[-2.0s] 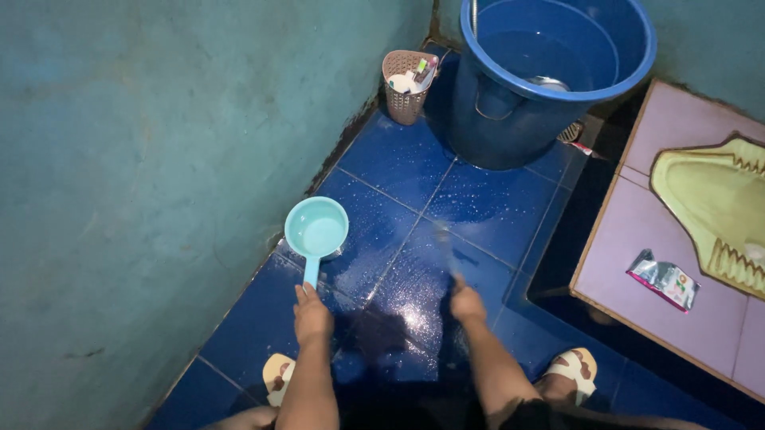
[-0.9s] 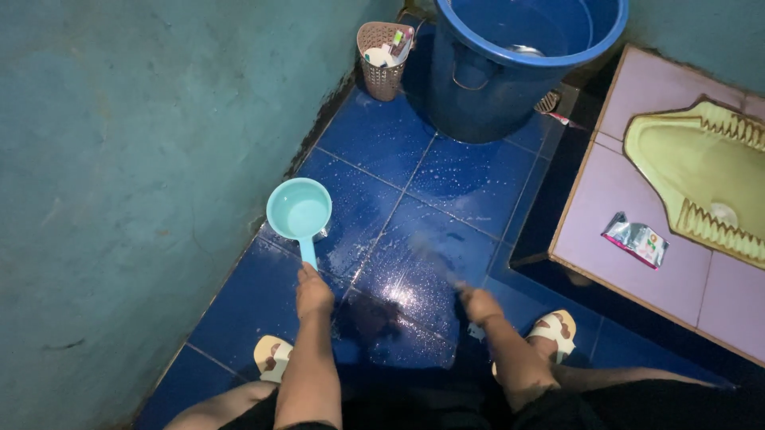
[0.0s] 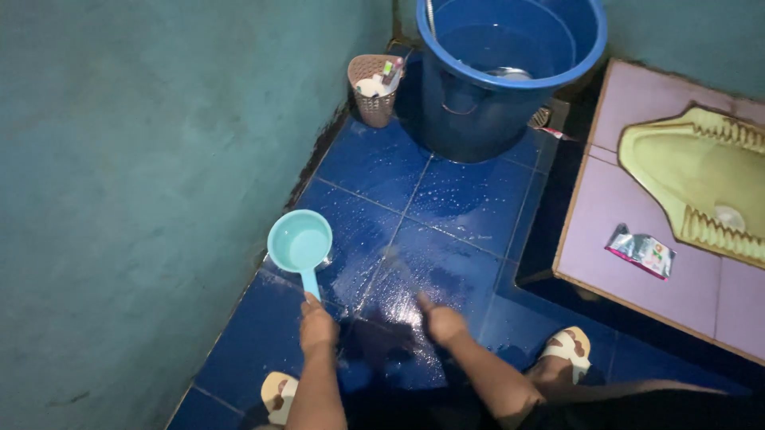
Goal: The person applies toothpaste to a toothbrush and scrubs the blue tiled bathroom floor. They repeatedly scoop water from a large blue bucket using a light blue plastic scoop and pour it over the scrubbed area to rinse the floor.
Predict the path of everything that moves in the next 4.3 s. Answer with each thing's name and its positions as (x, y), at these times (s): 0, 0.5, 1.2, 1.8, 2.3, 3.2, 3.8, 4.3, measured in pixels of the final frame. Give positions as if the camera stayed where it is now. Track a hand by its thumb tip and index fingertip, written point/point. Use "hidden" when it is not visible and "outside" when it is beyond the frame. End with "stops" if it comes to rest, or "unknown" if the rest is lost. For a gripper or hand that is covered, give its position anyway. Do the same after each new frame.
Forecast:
light blue plastic scoop: (300, 246) (298, 247) (303, 248) (382, 238) (382, 238) (375, 238) (383, 228) (374, 242)
gray long-handled scrubbing brush: (406, 276) (447, 273) (502, 263) (493, 262) (504, 249) (463, 224) (486, 220) (476, 214)
left hand: (321, 319)/(305, 296) (324, 319)/(303, 293) (338, 310)/(309, 285) (384, 309)/(368, 271) (384, 277)/(393, 259) (380, 265)/(386, 264) (420, 234)/(392, 218) (409, 249)/(402, 252)
right hand: (440, 315)/(425, 292) (473, 321)/(464, 289) (496, 304)/(496, 280) (499, 302)/(493, 279) (496, 286)/(492, 280) (469, 252)/(463, 248) (478, 249)/(481, 238) (483, 238)/(476, 233)

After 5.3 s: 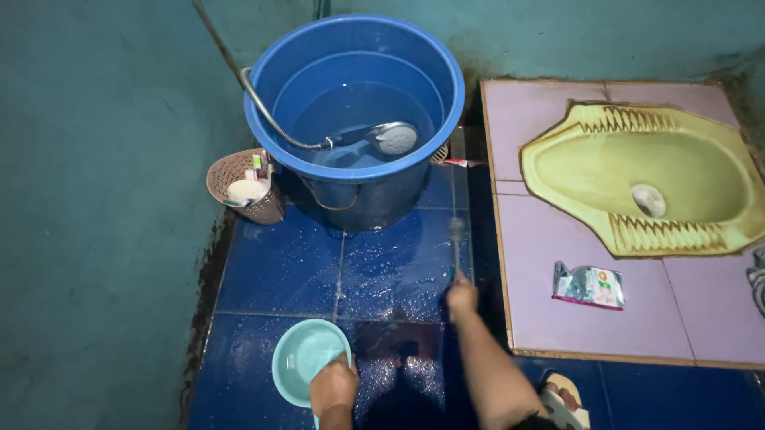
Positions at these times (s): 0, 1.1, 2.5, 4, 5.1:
gray long-handled scrubbing brush: (457, 251) (444, 241) (465, 317) (457, 264) (465, 294)
left hand: (354, 358)/(349, 364) (356, 351)/(349, 359) (450, 345)/(456, 352) (441, 294)/(439, 299) (455, 325)/(454, 332)
right hand: (453, 275)/(449, 281) (448, 273)/(452, 260) (511, 280)/(519, 252) (494, 275)/(514, 237) (496, 280)/(515, 242)

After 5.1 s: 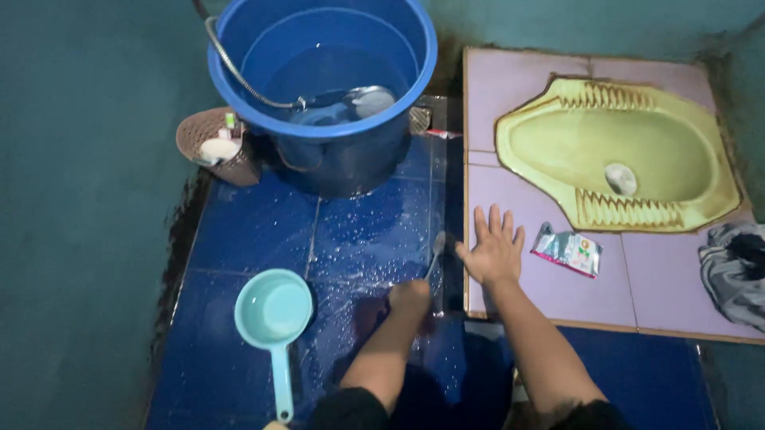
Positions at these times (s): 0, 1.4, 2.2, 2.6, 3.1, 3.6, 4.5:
gray long-handled scrubbing brush: (433, 260) (432, 269) (418, 324) (432, 230) (426, 264) (431, 257) (427, 180)
left hand: (420, 289)/(420, 296) (420, 303)/(416, 313) (399, 347)/(400, 351) (423, 259)/(422, 269) (414, 283)/(405, 296) (421, 287)/(419, 288) (418, 212)/(415, 204)

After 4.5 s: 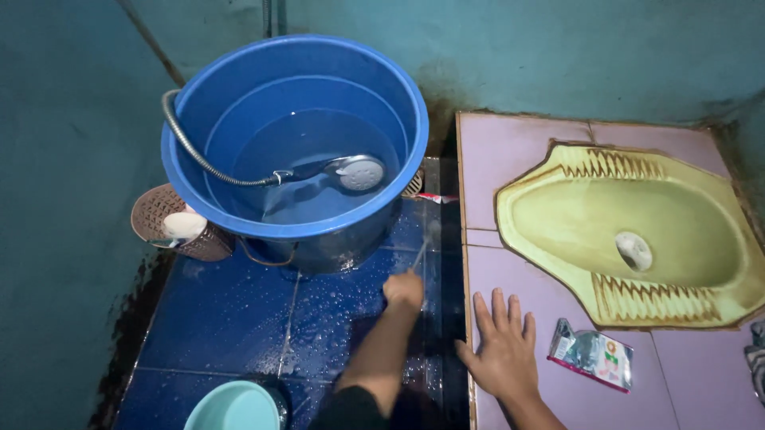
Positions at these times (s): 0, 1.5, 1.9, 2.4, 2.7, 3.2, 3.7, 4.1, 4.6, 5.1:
gray long-handled scrubbing brush: (422, 250) (413, 227) (401, 222) (402, 238) (419, 250) (425, 306) (433, 252) (419, 234) (414, 320) (428, 261)
left hand: (413, 287)/(409, 275) (408, 254)/(411, 257) (403, 250)/(406, 253) (403, 272)/(396, 265) (413, 279)/(408, 284) (408, 345)/(407, 345) (418, 292)/(418, 295) (404, 270)/(403, 271) (390, 341)/(391, 337) (415, 292)/(412, 290)

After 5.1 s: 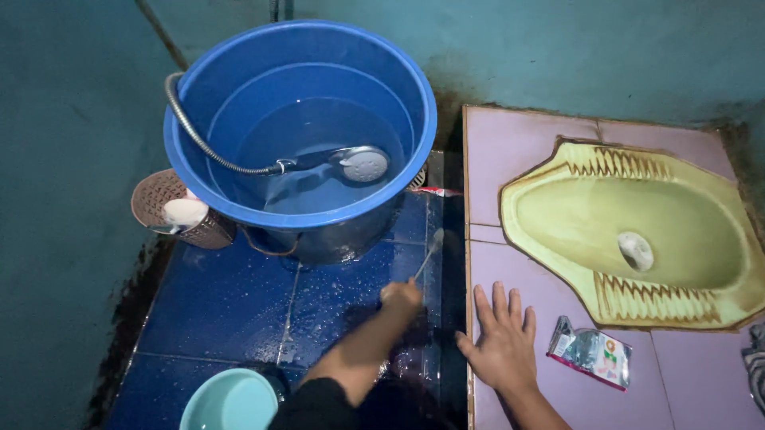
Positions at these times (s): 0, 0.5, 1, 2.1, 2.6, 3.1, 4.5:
gray long-handled scrubbing brush: (428, 257) (422, 277) (427, 262) (421, 253) (398, 276) (394, 331) (354, 394)
left hand: (414, 287)/(411, 285) (391, 302)/(391, 295) (410, 282)/(403, 300) (412, 282)/(407, 280) (403, 309)/(401, 309) (391, 355)/(390, 361) outside
right hand: (458, 337)/(477, 288) (458, 335)/(478, 288) (457, 334)/(478, 285) (459, 330)/(480, 282) (461, 331)/(480, 285) (462, 332)/(483, 287) (360, 408)/(365, 389)

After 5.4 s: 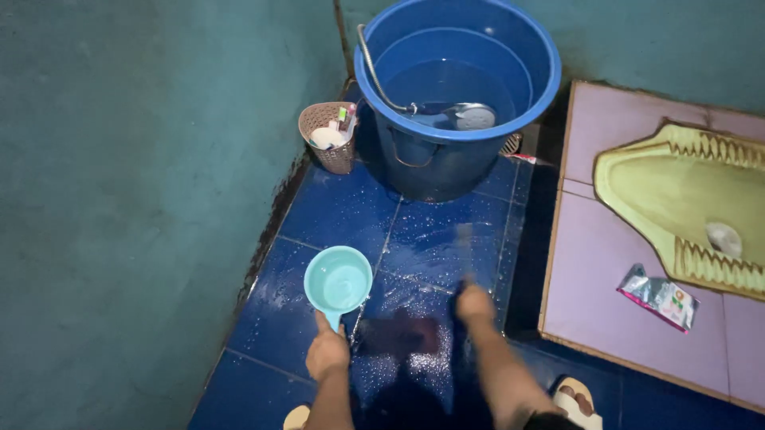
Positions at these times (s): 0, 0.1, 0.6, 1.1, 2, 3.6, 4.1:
light blue plastic scoop: (338, 284) (332, 284) (314, 289) (313, 287) (313, 299) (311, 321) (313, 319)
gray long-handled scrubbing brush: (465, 256) (399, 277) (393, 262) (408, 282) (488, 282) (500, 313) (502, 301)
left hand: (340, 326)/(318, 313) (337, 323)/(313, 314) (332, 315)/(291, 315) (337, 303)/(310, 313) (331, 342)/(316, 330) (322, 372)/(310, 356) (322, 370)/(312, 355)
right hand: (467, 293)/(464, 300) (426, 298)/(421, 302) (418, 292)/(413, 290) (433, 294)/(429, 314) (482, 325)/(481, 303) (496, 352)/(494, 338) (496, 331)/(486, 339)

